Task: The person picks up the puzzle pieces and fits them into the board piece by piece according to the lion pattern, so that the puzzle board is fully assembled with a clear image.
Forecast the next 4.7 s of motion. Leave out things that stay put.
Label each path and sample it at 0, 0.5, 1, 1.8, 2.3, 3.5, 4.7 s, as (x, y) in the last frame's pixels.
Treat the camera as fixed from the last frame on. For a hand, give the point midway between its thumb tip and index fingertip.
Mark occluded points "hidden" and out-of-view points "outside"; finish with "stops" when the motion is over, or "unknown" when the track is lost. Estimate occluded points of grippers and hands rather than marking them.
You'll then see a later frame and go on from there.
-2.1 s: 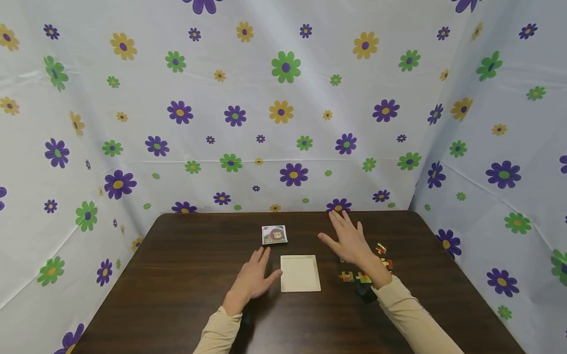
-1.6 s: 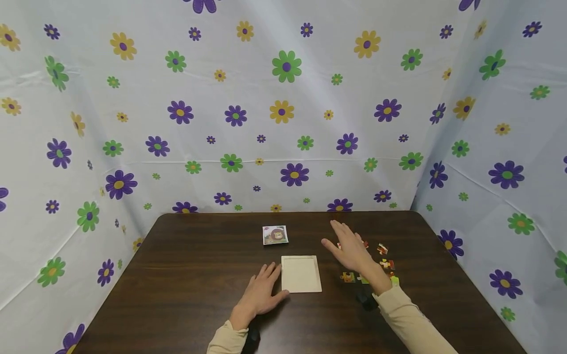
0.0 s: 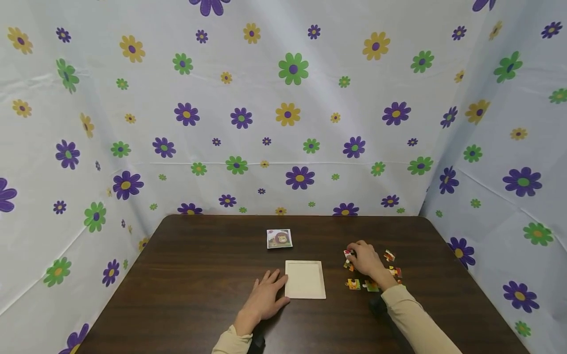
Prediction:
white puzzle piece with pink spot: (348, 253) (350, 253) (342, 250) (298, 266) (293, 267) stops
right hand: (348, 256) (350, 255) (342, 250) (297, 265) (292, 268) (292, 268) (293, 273)

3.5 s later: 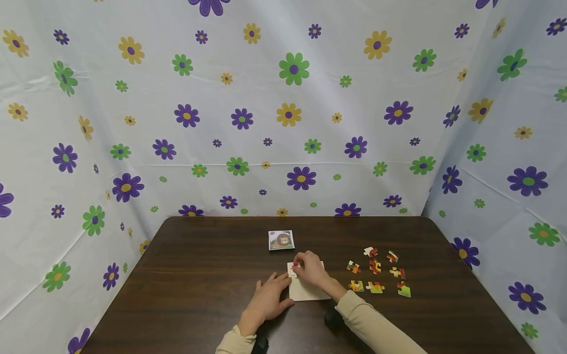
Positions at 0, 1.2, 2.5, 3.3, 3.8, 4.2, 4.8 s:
right hand: (295, 269) (295, 275) (310, 253) (371, 253) stops

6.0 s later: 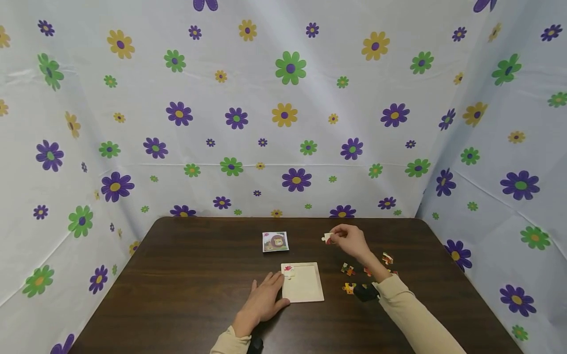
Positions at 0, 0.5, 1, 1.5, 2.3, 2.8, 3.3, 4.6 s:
white and red-brown puzzle piece: (328, 238) (308, 257) (299, 269) stops
right hand: (332, 237) (310, 257) (302, 267) (301, 270) (299, 276) (300, 275) (298, 276) (354, 248)

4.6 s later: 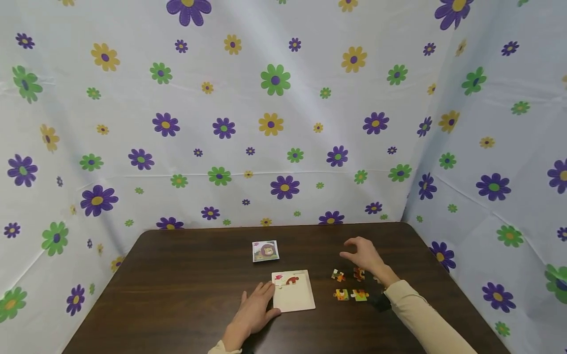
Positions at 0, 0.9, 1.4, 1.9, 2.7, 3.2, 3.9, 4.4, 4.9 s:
puzzle piece with brown and olive markings: hidden (376, 259) (375, 259) (376, 259) (351, 249) (327, 253) (304, 275) stops
right hand: (343, 253) (375, 258) (375, 262) (377, 263) (352, 250) (327, 253) (303, 272) (300, 276) (298, 278)

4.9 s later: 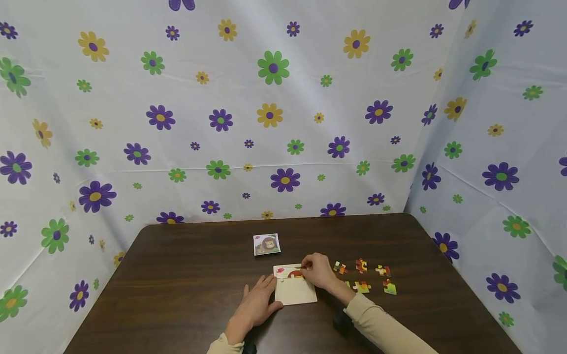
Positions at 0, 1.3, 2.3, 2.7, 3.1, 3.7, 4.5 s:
white, green and orange puzzle piece: (340, 267) (340, 267) (339, 268) (339, 268) (338, 267) (334, 265) (311, 260)
right hand: (300, 272) (298, 277) (324, 262) (336, 271) (338, 273) (335, 267) (312, 263)

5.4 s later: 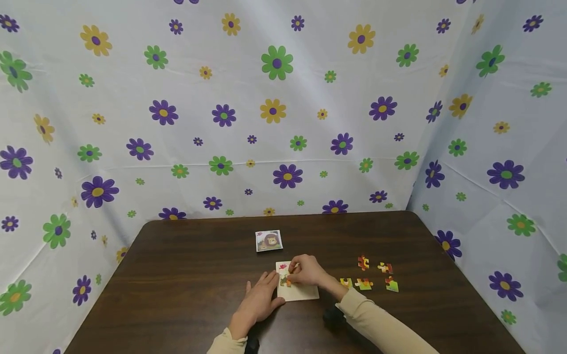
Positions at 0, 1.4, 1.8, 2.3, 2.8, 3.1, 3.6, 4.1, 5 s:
right hand: (288, 279) (283, 282) (282, 286) (281, 286) (283, 282) (282, 282) (281, 283) (280, 283) (316, 260)

